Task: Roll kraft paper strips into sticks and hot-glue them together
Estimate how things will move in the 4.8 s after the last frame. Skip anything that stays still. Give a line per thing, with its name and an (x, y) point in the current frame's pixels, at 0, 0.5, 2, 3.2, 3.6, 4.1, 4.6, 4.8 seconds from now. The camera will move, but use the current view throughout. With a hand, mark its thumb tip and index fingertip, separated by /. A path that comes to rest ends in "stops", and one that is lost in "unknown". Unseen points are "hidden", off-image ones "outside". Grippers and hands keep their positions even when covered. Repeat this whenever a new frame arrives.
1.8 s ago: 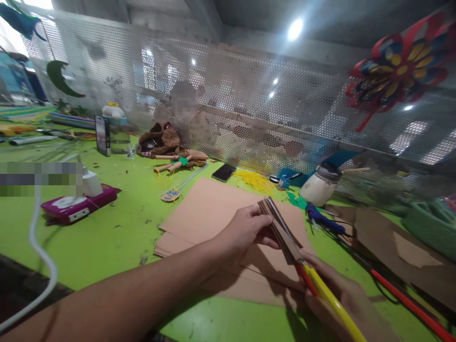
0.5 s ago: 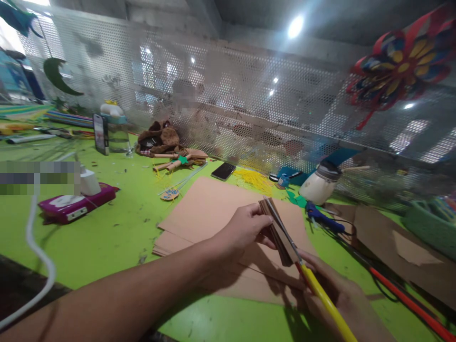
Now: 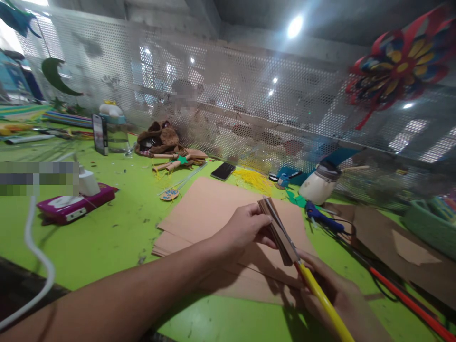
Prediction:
scissors with red and yellow handles: (302, 268) (302, 266) (333, 255) stops
accordion-folded brown paper: (276, 232) (277, 233) (282, 246) (250, 204) (248, 208) (252, 212) stops
narrow brown paper offcut: hidden hidden hidden (266, 232) (265, 230) (262, 224) (296, 253) (320, 274)
left hand: (275, 221)/(277, 221) (276, 222)/(278, 222) (295, 268)/(294, 256) (260, 206)/(255, 206) (256, 196)/(258, 205) (261, 204)/(260, 212) (264, 210)/(259, 220) (265, 209)/(259, 217)
right hand: (300, 285)/(290, 254) (296, 279)/(290, 254) (292, 224)/(290, 225) (275, 248)/(279, 252) (272, 246)/(277, 251) (269, 235)/(262, 231) (261, 241)/(251, 242) (281, 236)/(270, 232)

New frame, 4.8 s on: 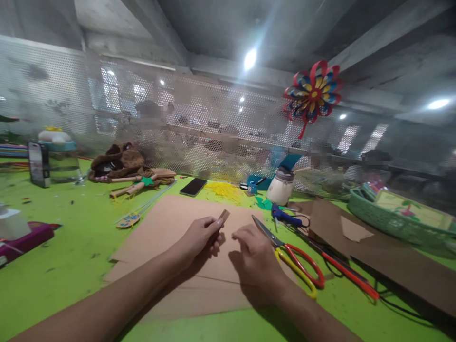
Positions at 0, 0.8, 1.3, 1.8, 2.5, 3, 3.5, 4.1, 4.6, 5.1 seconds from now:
accordion-folded brown paper: (217, 227) (220, 229) (216, 226) (221, 232) (237, 237) (231, 241) (228, 267) (235, 252) (239, 237) (233, 230)
narrow brown paper offcut: (276, 272) outside hidden hidden hidden hidden hidden hidden hidden hidden
left hand: (226, 220)/(223, 230) (227, 225)/(226, 231) (228, 227)/(224, 227) (230, 229)/(231, 236) (241, 243)/(245, 243) (240, 239)/(244, 246) (241, 254)/(242, 268) (221, 213)/(235, 243) (211, 206)/(229, 228) (233, 228)/(239, 227)

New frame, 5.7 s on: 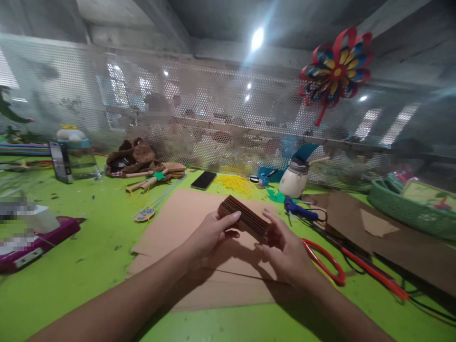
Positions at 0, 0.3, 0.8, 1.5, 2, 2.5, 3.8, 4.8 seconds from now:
accordion-folded brown paper: (244, 218) (244, 215) (242, 211) (245, 213) (241, 217) (246, 215) (246, 246) (242, 238)
right hand: (259, 243)/(262, 213) (261, 241)/(262, 212) (263, 240)/(271, 203) (263, 235)/(263, 221) (266, 240)/(258, 236) (270, 238)/(265, 241) (254, 250)/(253, 254) (259, 238)/(256, 247)

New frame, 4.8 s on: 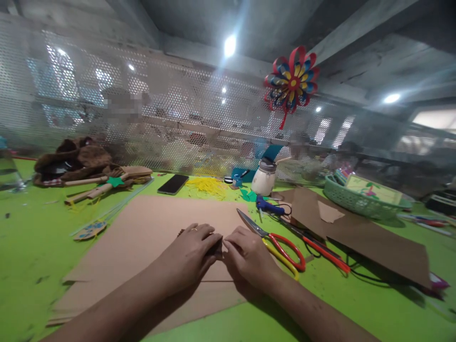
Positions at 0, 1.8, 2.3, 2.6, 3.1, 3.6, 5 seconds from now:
accordion-folded brown paper: (210, 245) (183, 242) (181, 243) (182, 243) (195, 251) stops
length of yellow string: hidden hidden (231, 156) (255, 146) (198, 216) (232, 208) (201, 260)
left hand: (220, 255)/(221, 248) (220, 263)/(226, 255) (219, 263)/(224, 261) (219, 263)/(219, 268) (213, 216)/(217, 212) (146, 187)/(154, 205) (95, 257)/(78, 277)

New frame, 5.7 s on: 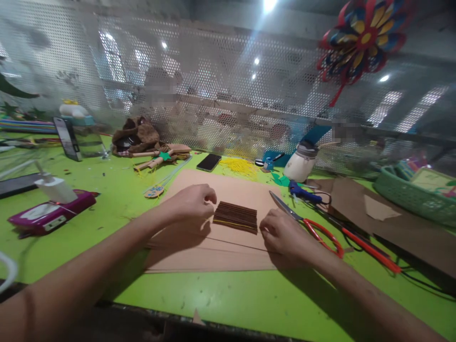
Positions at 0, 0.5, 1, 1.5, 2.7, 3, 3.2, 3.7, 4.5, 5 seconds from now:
left hand: (212, 208)/(216, 204) (209, 218)/(212, 211) (204, 218)/(202, 223) (207, 217)/(201, 223) (207, 216)/(201, 222) (207, 215)/(201, 222) (207, 216)/(200, 222) (208, 216)/(200, 222) (207, 218)/(200, 225) (206, 218)/(198, 226)
right hand: (266, 228)/(263, 235) (269, 225)/(268, 234) (272, 233)/(274, 243) (273, 230)/(274, 236) (271, 235)/(272, 246) stops

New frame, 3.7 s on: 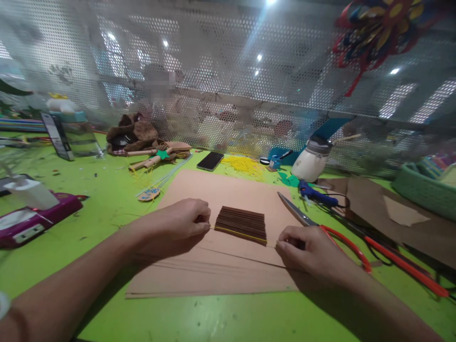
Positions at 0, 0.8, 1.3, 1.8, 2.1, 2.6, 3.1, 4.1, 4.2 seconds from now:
length of yellow string: (242, 235) (242, 240) (241, 240) (241, 238) (245, 240) (247, 241) stops
left hand: (207, 223)/(199, 231) (207, 226)/(198, 234) (206, 226)/(197, 236) (213, 221)/(217, 221) (223, 231)/(220, 244) (229, 236)/(225, 248) (226, 234)/(217, 250) unknown
right hand: (283, 244)/(283, 257) (282, 246)/(281, 258) (282, 246)/(282, 258) (283, 247)/(283, 258) (283, 247)/(285, 259) (285, 249)/(286, 261) (287, 250)/(287, 263) stops

